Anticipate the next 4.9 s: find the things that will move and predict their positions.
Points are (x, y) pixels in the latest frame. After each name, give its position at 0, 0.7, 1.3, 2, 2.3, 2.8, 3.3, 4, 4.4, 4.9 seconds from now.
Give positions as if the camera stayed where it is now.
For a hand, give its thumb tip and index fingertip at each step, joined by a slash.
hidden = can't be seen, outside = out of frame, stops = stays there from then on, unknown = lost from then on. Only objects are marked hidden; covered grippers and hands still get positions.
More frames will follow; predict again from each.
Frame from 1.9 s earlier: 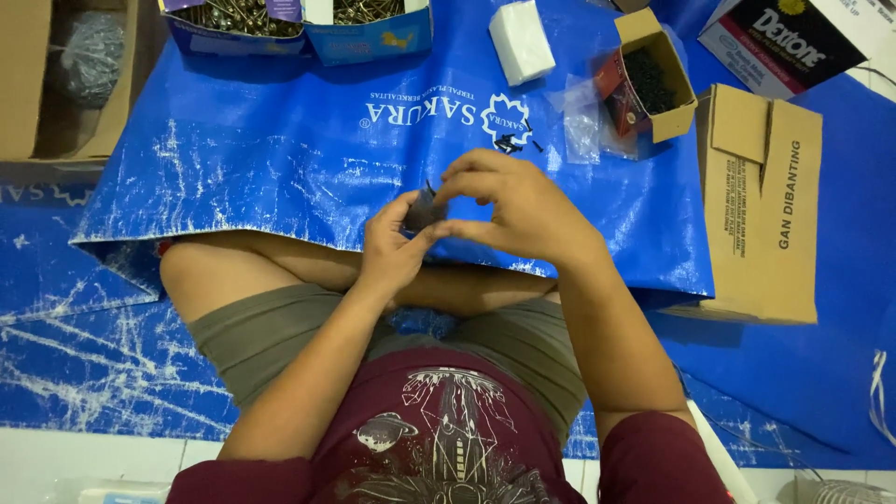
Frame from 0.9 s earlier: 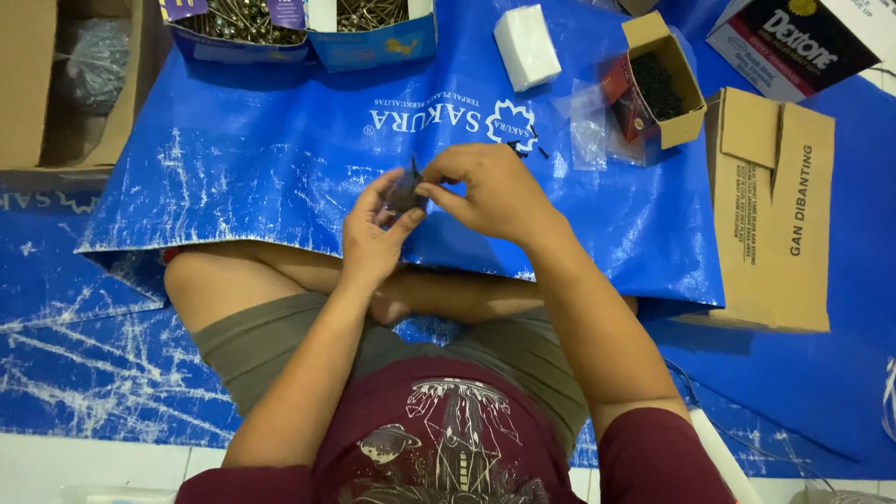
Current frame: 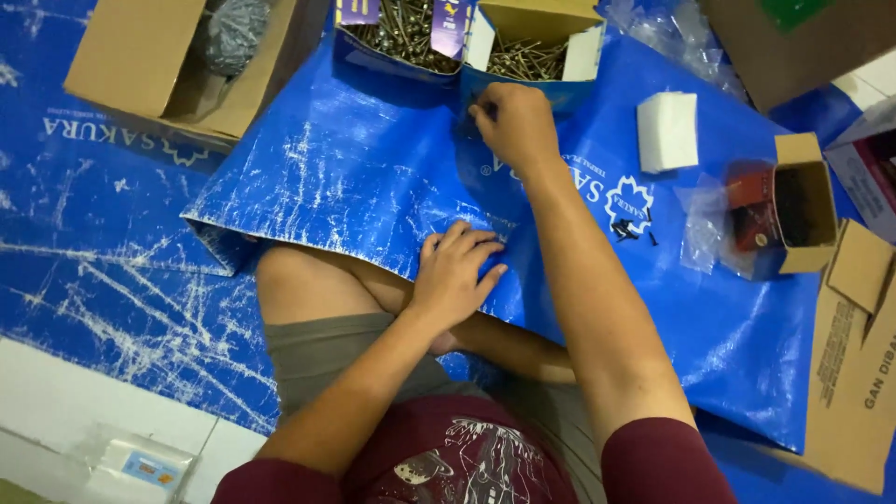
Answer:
small clear plastic bag of black screws: (473, 123) (464, 115) (477, 141) stops
small clear plastic bag: hidden hidden hidden hidden hidden (714, 231) (576, 337) (588, 367) (598, 365) (579, 352)
left hand: (500, 267)/(498, 248) (499, 268)/(497, 250) (505, 203)/(502, 171) (622, 392)/(629, 378) (484, 324)/(487, 319) (508, 345)/(511, 339) (568, 341)/(576, 333) (584, 392)/(612, 351) (609, 386)/(610, 352) (582, 367)/(590, 349)
right hand: (478, 113)/(482, 107) (475, 107)/(479, 101) (589, 231)/(594, 227) (618, 359)/(626, 355) (702, 290)/(716, 262) (692, 239)/(694, 239) (579, 381)/(570, 374) (604, 380)/(602, 376) (604, 377)/(602, 345) (566, 388)/(579, 349)

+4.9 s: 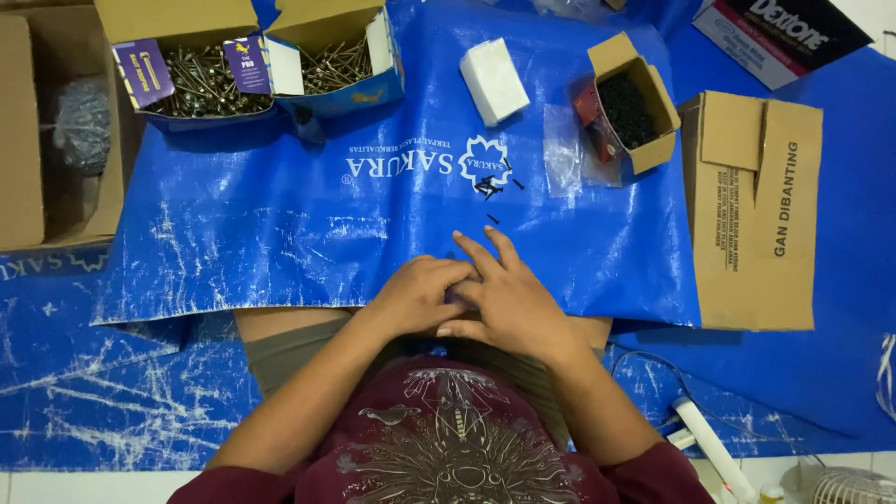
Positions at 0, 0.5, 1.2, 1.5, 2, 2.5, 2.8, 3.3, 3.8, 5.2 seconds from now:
small clear plastic bag: (456, 294) (429, 256) (436, 255) (431, 248) (427, 247) (425, 249) (427, 248) (428, 250) (436, 246) (448, 241)
pinch of small black screws: (486, 186) (486, 186) (485, 187) (486, 189) (486, 193) (486, 188) (485, 197) (484, 192) (490, 191) (464, 221)
left hand: (467, 305)/(471, 286) (455, 272)/(452, 239) (460, 268)/(457, 234) (455, 259)/(451, 230) (451, 256)/(450, 231) (449, 259)/(447, 234) (451, 257)/(448, 230) (451, 260)/(449, 234) (454, 258)/(453, 228) (469, 246)/(465, 220)
right hand: (445, 332)/(456, 291) (497, 227)/(498, 181) (491, 197)/(481, 183) (493, 201)/(474, 194) (491, 204)/(485, 196) (494, 193)/(490, 180) (495, 207)/(483, 186) (495, 199)/(492, 191) (487, 197)/(493, 179) (468, 223)/(470, 210)

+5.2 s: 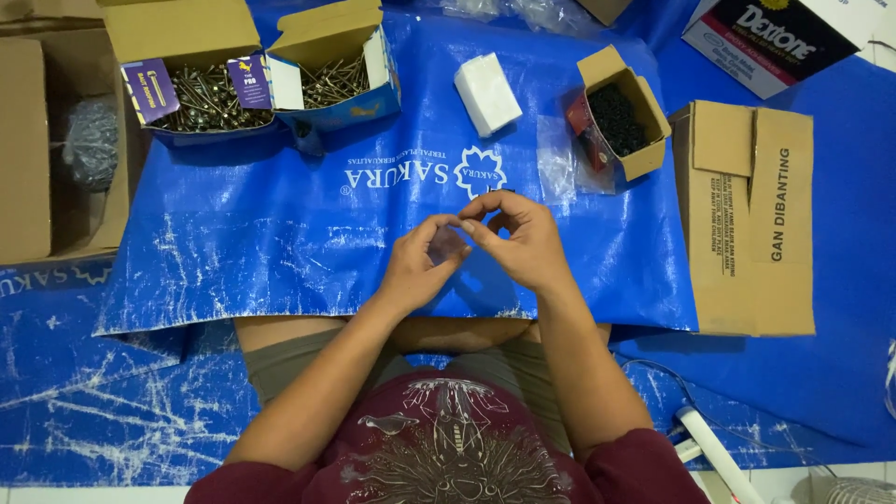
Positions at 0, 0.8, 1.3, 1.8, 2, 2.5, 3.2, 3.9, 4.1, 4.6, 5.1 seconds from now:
small clear plastic bag: (447, 245) (456, 258) (470, 246) (447, 251) (444, 257) (416, 258) (420, 255) (425, 255) (429, 253) (440, 250) (439, 250)
pinch of small black screws: (459, 224) (443, 251) (465, 256) hidden hidden hidden hidden hidden hidden hidden hidden
pinch of small black screws: hidden (489, 194) (489, 194) (489, 194) (489, 194) (489, 194) (473, 211) (486, 195) (485, 195) (459, 238) (452, 239)
left hand: (466, 250)/(462, 224) (458, 269)/(454, 238) (455, 269)/(448, 251) (471, 289)/(451, 212) (466, 271)/(451, 229) (449, 262)/(436, 235) (451, 262)/(440, 235) (450, 261)/(442, 234) (454, 259)/(445, 229) (467, 256)/(454, 227) (467, 256)/(454, 226)
right hand: (465, 227)/(467, 214) (471, 261)/(476, 250) (474, 235)/(483, 244) (446, 249)/(459, 251) (421, 266)/(434, 261) (475, 222)/(492, 178) (477, 222)/(467, 207) (493, 196)/(492, 180) (490, 195)/(493, 179) (464, 234)/(458, 219) (461, 234)/(453, 220)

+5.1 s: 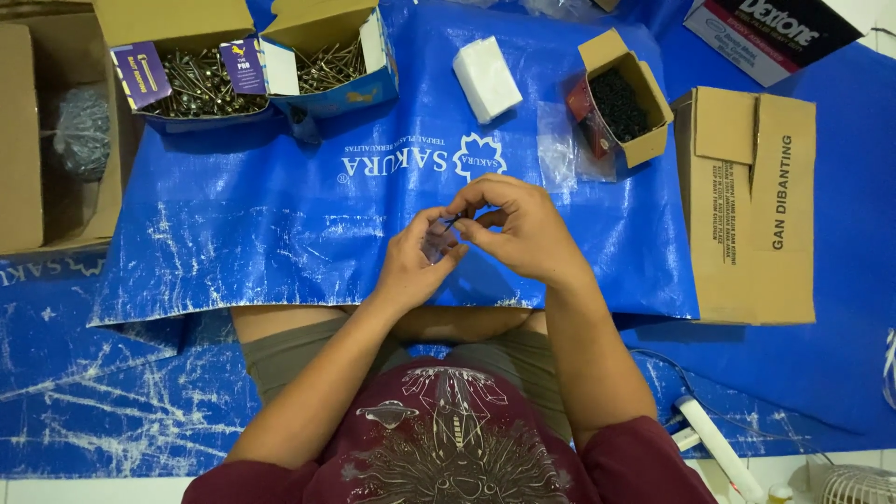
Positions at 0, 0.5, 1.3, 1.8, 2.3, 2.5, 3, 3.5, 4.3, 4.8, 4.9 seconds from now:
small clear plastic bag: (438, 242) (438, 243) (437, 243) (435, 243) (486, 242) (504, 253) (567, 252) (574, 245) (545, 247) stops
pair of small black screws: hidden hidden hidden hidden (506, 207) (506, 207) (519, 208) (532, 211) (559, 218) (571, 228) hidden
left hand: (466, 248)/(453, 218) (466, 250)/(455, 218) (464, 250)/(453, 220) (463, 248)/(453, 216) (494, 270)/(471, 192) (492, 293)/(508, 223) (501, 194)/(518, 189) (528, 213)/(529, 213) (562, 216)/(569, 206) (570, 229)/(583, 215) (566, 233)/(580, 216)
right hand: (460, 224)/(451, 211) (458, 229)/(449, 206) (461, 223)/(447, 214) (455, 228)/(446, 216) (467, 265)/(481, 214) (490, 260)/(497, 228) (530, 248)/(562, 224) (544, 242)/(574, 220) (515, 247)/(537, 225) stops

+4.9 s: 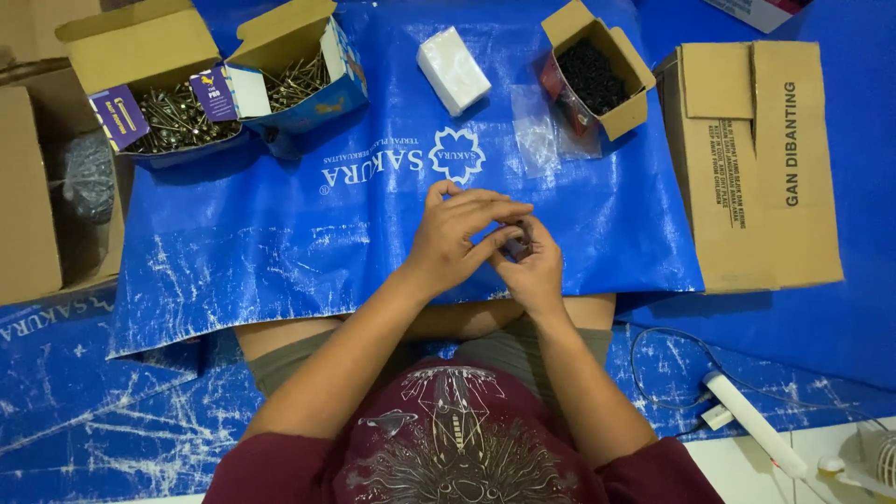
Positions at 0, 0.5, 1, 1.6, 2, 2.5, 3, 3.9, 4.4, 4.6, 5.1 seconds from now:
small clear plastic bag: (517, 246) (506, 250) (466, 248) (338, 270) (332, 275) (338, 274) stops
left hand: (518, 229)/(528, 210) (501, 232)/(511, 217) (492, 257)/(489, 223) (368, 269)/(351, 245) (363, 274)/(349, 251) (367, 275)/(354, 254) (370, 276)/(358, 257) stops
right hand: (486, 244)/(501, 220) (477, 260)/(488, 220) (472, 258)/(494, 240) (579, 82)/(568, 53) (589, 102)/(564, 54) (582, 109)/(557, 56) (586, 102)/(560, 69) (585, 105)/(561, 79) (589, 96)/(564, 72) (591, 98)/(560, 70) (594, 106)/(559, 78)

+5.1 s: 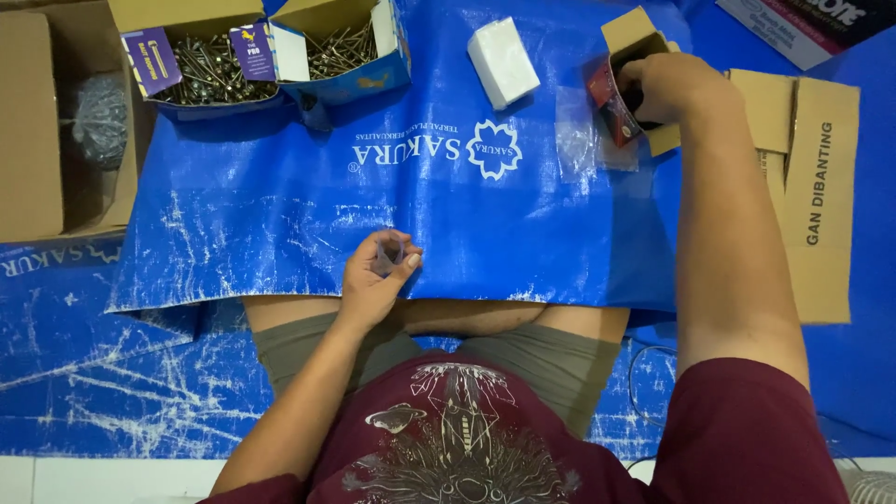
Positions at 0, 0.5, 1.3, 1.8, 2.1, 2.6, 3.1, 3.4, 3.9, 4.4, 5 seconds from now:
small clear plastic bag: (386, 256) (387, 258) (390, 259) (390, 259) (390, 261) (389, 259) (388, 256) (386, 250) (490, 256) (559, 240) (554, 245)
handful of small black screws: hidden hidden (658, 85) (623, 83) (504, 142) (494, 152) (500, 153) (506, 144) stops
left hand: (415, 262)/(407, 239) (415, 263)/(407, 241) (418, 263)/(410, 241) (418, 263)/(412, 243) (418, 259)/(409, 243) (415, 258)/(407, 244) (416, 261)/(408, 240) (415, 252)/(406, 231) (497, 275)/(470, 196) (499, 194)/(517, 164) (496, 157)/(498, 142)
right hand: (655, 118)/(623, 85) (659, 113)/(633, 80) (661, 103)/(652, 79) (625, 94)/(636, 67) (510, 153)/(505, 129) (500, 155)/(489, 147) (515, 145)/(495, 133) (523, 136)/(515, 117) (463, 274)/(466, 237) (539, 231)/(561, 217) (520, 244)/(546, 224)

